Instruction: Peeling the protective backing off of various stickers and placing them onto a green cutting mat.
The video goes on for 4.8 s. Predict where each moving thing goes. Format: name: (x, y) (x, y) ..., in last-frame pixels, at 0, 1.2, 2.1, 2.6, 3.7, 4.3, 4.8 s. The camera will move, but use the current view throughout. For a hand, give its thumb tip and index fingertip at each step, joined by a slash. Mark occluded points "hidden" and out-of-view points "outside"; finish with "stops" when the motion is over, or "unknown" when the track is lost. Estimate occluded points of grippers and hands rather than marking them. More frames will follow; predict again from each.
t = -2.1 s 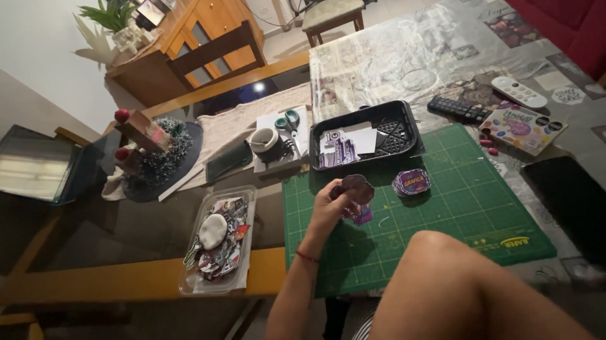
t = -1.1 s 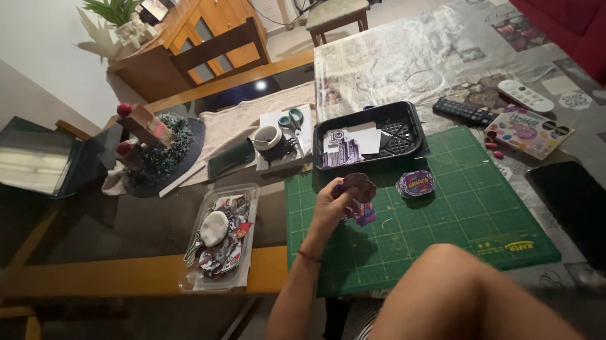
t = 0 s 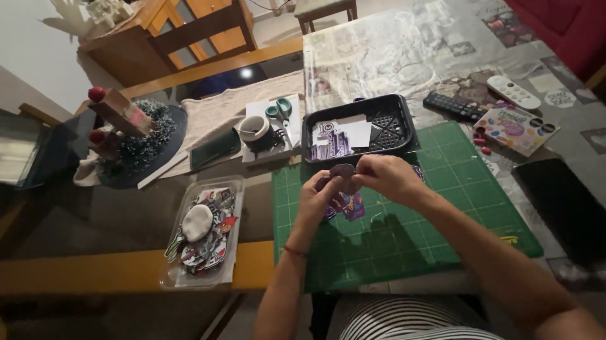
bunch of purple stickers: (341, 178) (343, 179) (330, 170) (327, 180) (325, 173) stops
round purple sticker: hidden hidden (362, 158) (345, 166) (357, 157) (353, 170) (347, 172)
left hand: (341, 178)/(342, 177) (353, 183)/(353, 176) (335, 174)/(331, 169) (344, 179)/(340, 172) (330, 175)/(338, 162) (340, 178)/(339, 174) (339, 177)/(336, 171)
right hand: (354, 180)/(357, 174) (360, 178)/(359, 172) (364, 158)/(364, 148) (355, 172)/(357, 162) (365, 155)/(362, 150) (359, 170)/(352, 163) (355, 173)/(352, 169)

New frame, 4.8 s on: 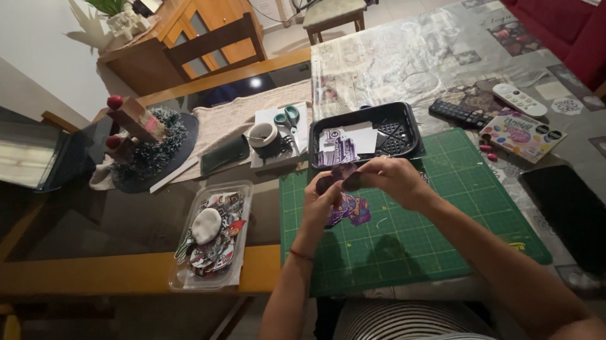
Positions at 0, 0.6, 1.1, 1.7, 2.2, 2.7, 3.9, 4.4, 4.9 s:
bunch of purple stickers: (329, 181) (329, 187) (332, 188) (335, 189) (345, 195) (341, 193) (333, 191) stops
round purple sticker: (352, 178) (350, 179) (353, 181) (354, 183) (359, 189) (356, 186) (354, 178) stops
left hand: (344, 184)/(342, 177) (341, 181)/(341, 180) (354, 186)/(349, 181) (348, 186)/(348, 185) (352, 197)/(355, 190) (353, 191)/(355, 186) (347, 188)/(350, 185) (355, 189)/(353, 187) (355, 187)/(355, 187)
right hand: (360, 179)/(357, 175) (358, 180)/(358, 178) (359, 182)/(360, 184) (361, 178)/(355, 174) (367, 186)/(365, 186) (366, 184)/(361, 184) (365, 179)/(361, 169) (356, 193)/(355, 156) (363, 192)/(352, 158)

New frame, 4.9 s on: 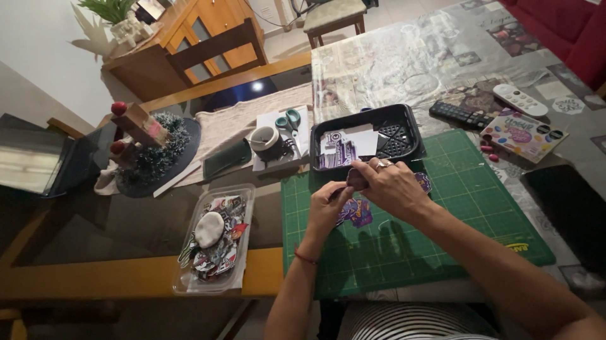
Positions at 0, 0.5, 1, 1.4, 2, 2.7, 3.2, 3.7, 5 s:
bunch of purple stickers: (336, 194) (323, 188) (333, 192) (333, 189) (334, 185) (341, 185) (345, 188) (355, 175) (357, 177)
round purple sticker: (357, 178) (346, 175) (353, 179) (402, 176) (413, 184) stops
left hand: (356, 188)/(355, 188) (337, 181)/(343, 181) (348, 188)/(350, 183) (341, 190)/(347, 181) (340, 186)/(347, 182) (350, 186)/(360, 193) (354, 187)/(362, 205) (356, 203)/(353, 191) (342, 211)/(335, 192)
right hand: (364, 193)/(353, 159) (360, 187)/(356, 159) (362, 180)/(358, 166) (404, 170)/(401, 168) (407, 181)/(411, 174) (365, 182)/(365, 178) (355, 193)/(353, 188) (364, 174)/(360, 168) (367, 173)/(363, 166)

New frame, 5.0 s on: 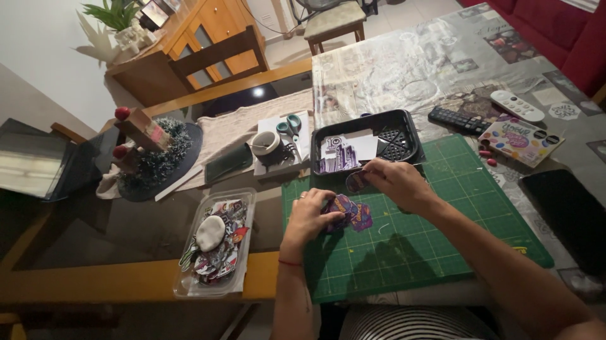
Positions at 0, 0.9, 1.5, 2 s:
bunch of purple stickers: (357, 181) (364, 173) (355, 191) (347, 193)
round purple sticker: (332, 208) (331, 180) (342, 182) (342, 178)
left hand: (343, 216)/(335, 196) (337, 195)/(316, 166) (350, 204)/(340, 170) (335, 189)/(340, 189)
right hand: (368, 177)/(363, 171) (373, 172)/(370, 166) (359, 185)/(355, 185) (355, 188)/(350, 187)

